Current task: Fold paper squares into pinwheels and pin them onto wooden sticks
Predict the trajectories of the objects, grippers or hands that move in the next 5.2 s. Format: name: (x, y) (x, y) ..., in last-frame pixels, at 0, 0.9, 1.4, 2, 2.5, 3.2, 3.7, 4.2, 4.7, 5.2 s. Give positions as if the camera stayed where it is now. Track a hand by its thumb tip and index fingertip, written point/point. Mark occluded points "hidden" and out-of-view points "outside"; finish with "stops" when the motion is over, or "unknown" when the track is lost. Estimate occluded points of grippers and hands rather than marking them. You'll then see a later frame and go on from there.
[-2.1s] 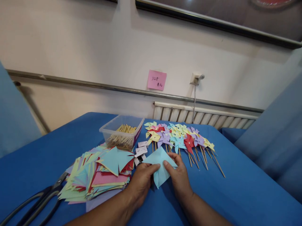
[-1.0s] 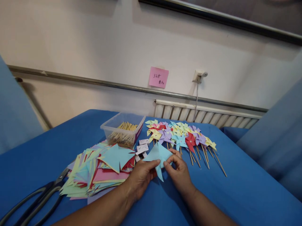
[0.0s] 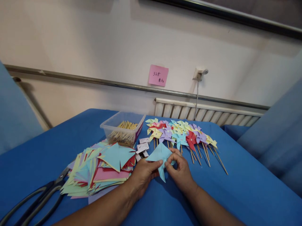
light blue paper pinwheel: (161, 158) (162, 159) (163, 160) (162, 160) (162, 161) (166, 165) (166, 163) (165, 164) (167, 159) (164, 160)
left hand: (165, 160)/(165, 157) (165, 161)/(164, 158) (167, 164)/(165, 162) (166, 163)/(165, 162) (165, 166)/(165, 163) (167, 166)/(162, 168) (166, 163)/(160, 167) (165, 164)/(159, 168) (166, 160)/(166, 156) (164, 159)/(163, 155)
right hand: (167, 163)/(168, 166) (169, 163)/(169, 165) (168, 166)/(169, 168) (167, 165)/(170, 168) (168, 159)/(170, 154) (165, 162)/(166, 155) (167, 162)/(167, 155) (165, 163)/(166, 157) (168, 155)/(170, 151) (167, 156)/(168, 152)

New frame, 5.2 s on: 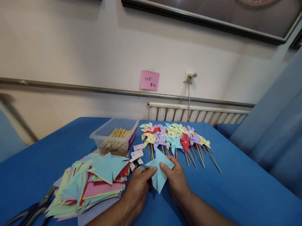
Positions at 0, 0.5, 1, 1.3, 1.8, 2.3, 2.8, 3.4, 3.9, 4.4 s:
light blue paper pinwheel: (159, 167) (151, 162) (155, 162) (156, 163) (157, 163) (157, 164) (159, 168) (160, 174) (160, 169) (152, 163)
left hand: (158, 166)/(157, 162) (151, 162)/(151, 158) (155, 164)/(152, 165) (156, 166)/(154, 165) (158, 166)/(156, 165) (158, 166)/(156, 165) (158, 168)/(157, 164) (161, 173)/(157, 169) (160, 168)/(160, 168) (152, 161)/(152, 156)
right hand: (161, 163)/(163, 158) (155, 179)/(153, 171) (158, 168)/(161, 173) (159, 167)/(162, 173) (160, 167)/(163, 172) (160, 167)/(163, 172) (170, 157)/(166, 154) (159, 169)/(160, 161) (162, 163)/(164, 158) (160, 171)/(164, 153)

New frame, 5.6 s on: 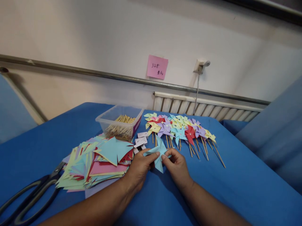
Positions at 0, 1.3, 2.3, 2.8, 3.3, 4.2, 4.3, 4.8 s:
left hand: (161, 152)/(159, 152) (159, 150)/(158, 148) (161, 154)/(159, 159) (161, 153)/(158, 156) (162, 155)/(158, 156) (161, 160)/(158, 158) (162, 160)/(159, 157) (160, 161)/(160, 157)
right hand: (162, 156)/(165, 160) (160, 155)/(162, 150) (161, 155)/(160, 154) (161, 155)/(160, 154) (163, 154)/(162, 156) (161, 157)/(160, 153) stops

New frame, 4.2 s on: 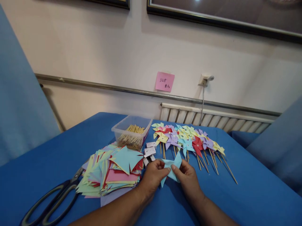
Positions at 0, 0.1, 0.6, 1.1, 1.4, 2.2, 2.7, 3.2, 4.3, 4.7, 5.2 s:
light blue paper pinwheel: (171, 168) (171, 168) (171, 168) (172, 167) (172, 168) (194, 225) (188, 220) (192, 218) (196, 221) stops
left hand: (172, 169)/(169, 168) (172, 169)/(170, 167) (171, 171)/(171, 167) (175, 168)/(173, 165) (174, 168)/(172, 167) outside outside/(193, 220) outside/(194, 216) outside/(198, 222) outside/(199, 222) outside/(196, 221)
right hand: (172, 166)/(170, 163) (172, 167)/(170, 164) (173, 165)/(171, 163) (173, 165)/(171, 164) (176, 163)/(176, 170) (152, 166)/(147, 166) (151, 162)/(149, 163) (150, 162)/(150, 162) (151, 162)/(151, 163) (152, 163)/(150, 166) (151, 162)/(150, 166)

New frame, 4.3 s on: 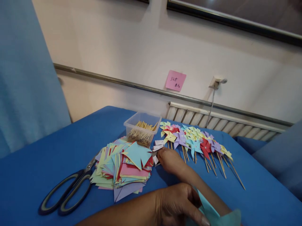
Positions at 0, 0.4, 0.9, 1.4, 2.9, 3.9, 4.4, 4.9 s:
light blue paper pinwheel: (215, 217) (214, 218) (214, 219) (210, 213) (179, 158) stops
small metal pin: hidden hidden hidden (165, 150) (179, 162) (183, 158) (180, 162) (181, 161)
left hand: outside/(215, 219) outside/(217, 219) outside/(214, 218) (206, 225)/(212, 209) (179, 161)/(178, 162) (178, 158)/(175, 159) (179, 162)/(177, 162) (179, 161)/(177, 161)
right hand: (160, 158)/(159, 159) (161, 159)/(159, 161) (161, 158)/(159, 161) (167, 149)/(169, 151) (183, 165)/(179, 165) (187, 162)/(182, 159) (186, 164)/(181, 162) (185, 164)/(182, 162)

